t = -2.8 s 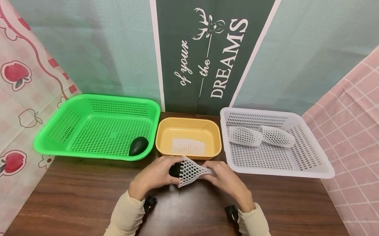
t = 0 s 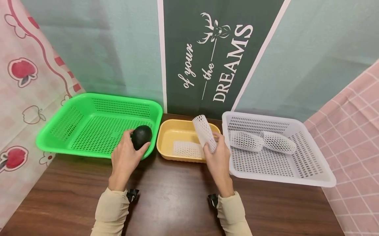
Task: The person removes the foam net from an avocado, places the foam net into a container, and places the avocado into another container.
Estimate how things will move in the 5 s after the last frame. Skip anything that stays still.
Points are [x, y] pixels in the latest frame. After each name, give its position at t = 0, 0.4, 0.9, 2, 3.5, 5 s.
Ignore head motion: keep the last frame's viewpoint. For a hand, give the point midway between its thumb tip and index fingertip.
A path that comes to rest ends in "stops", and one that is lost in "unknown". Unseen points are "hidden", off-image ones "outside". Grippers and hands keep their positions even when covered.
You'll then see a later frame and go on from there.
dark avocado: [141, 137] [140, 136] [132, 135] [124, 140] hidden [115, 148]
left hand: [143, 137] [143, 137] [133, 135] [123, 140] [140, 136] [156, 140]
right hand: [214, 139] [211, 141] [211, 140] [206, 140] [217, 138] [246, 145]

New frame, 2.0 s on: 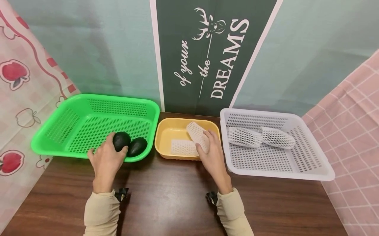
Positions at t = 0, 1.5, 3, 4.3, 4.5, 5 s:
dark avocado: [121, 141] hidden [112, 148] stops
dark avocado: [245, 137] [245, 137] [245, 137] [241, 143] [241, 146] [240, 146]
white foam net: [245, 137] [245, 137] [245, 137] [239, 143] [240, 146] [240, 147]
left hand: [121, 141] [137, 136] [154, 140] stops
right hand: [204, 138] [216, 136] [245, 142] [248, 142] [248, 146] [246, 147]

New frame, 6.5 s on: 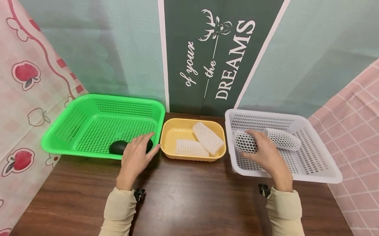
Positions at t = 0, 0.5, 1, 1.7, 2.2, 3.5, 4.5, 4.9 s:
dark avocado: [247, 143] [243, 145] [236, 149] [215, 160] [200, 167] [203, 173] stops
white foam net: [245, 142] [242, 145] [234, 149] [214, 160] [198, 167] [202, 173] stops
right hand: [249, 143] [245, 146] [238, 151] [217, 162] [201, 170] [208, 177] stops

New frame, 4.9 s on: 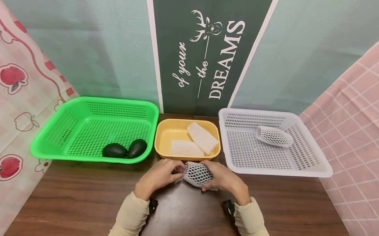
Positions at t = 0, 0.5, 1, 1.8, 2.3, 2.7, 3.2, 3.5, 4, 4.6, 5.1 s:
dark avocado: [198, 174] [194, 176] [190, 178] [188, 176] [185, 173] [182, 173] [174, 169] [169, 163] [147, 144] [125, 141] [119, 140]
white foam net: [198, 174] [194, 175] [193, 177] [194, 176] [195, 174] [195, 173] [196, 170] [197, 164] [196, 161] stops
left hand: [187, 174] [186, 177] [189, 178] [189, 176] [188, 174] [189, 174] [179, 169] [172, 162] [148, 144] [125, 142] [121, 140]
right hand: [204, 179] [198, 179] [197, 179] [199, 180] [201, 176] [201, 175] [204, 172] [203, 168] [205, 163] stops

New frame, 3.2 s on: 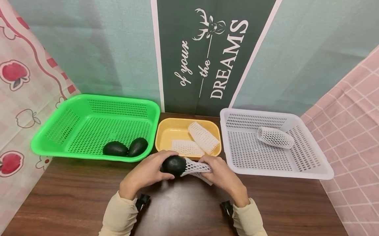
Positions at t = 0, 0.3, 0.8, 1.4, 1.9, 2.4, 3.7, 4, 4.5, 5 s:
dark avocado: [174, 165] [169, 159] [147, 139] [126, 136] [120, 134] [124, 135] [126, 135] [120, 128] stops
white foam net: [196, 168] [197, 163] [197, 159] [195, 158] [195, 158] [196, 157] [190, 141] [195, 130] [180, 138] [180, 138]
left hand: [179, 167] [172, 160] [148, 142] [125, 138] [121, 137] [126, 138] [125, 136] [127, 139] stops
right hand: [204, 171] [203, 167] [205, 162] [205, 161] [205, 161] [205, 159] [206, 139] [207, 132] [193, 144] [192, 146]

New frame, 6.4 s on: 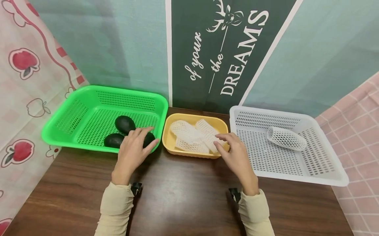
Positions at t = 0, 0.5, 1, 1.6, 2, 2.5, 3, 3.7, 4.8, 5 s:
avocado in white foam net: [287, 139] [287, 139] [287, 139] [287, 139] [287, 139] [287, 139] [287, 139] [278, 135] [274, 139] [272, 138]
right hand: [220, 141] [241, 140] [262, 141] [268, 136] [273, 128] [272, 127] [270, 131] [287, 137] [286, 140] [284, 139]

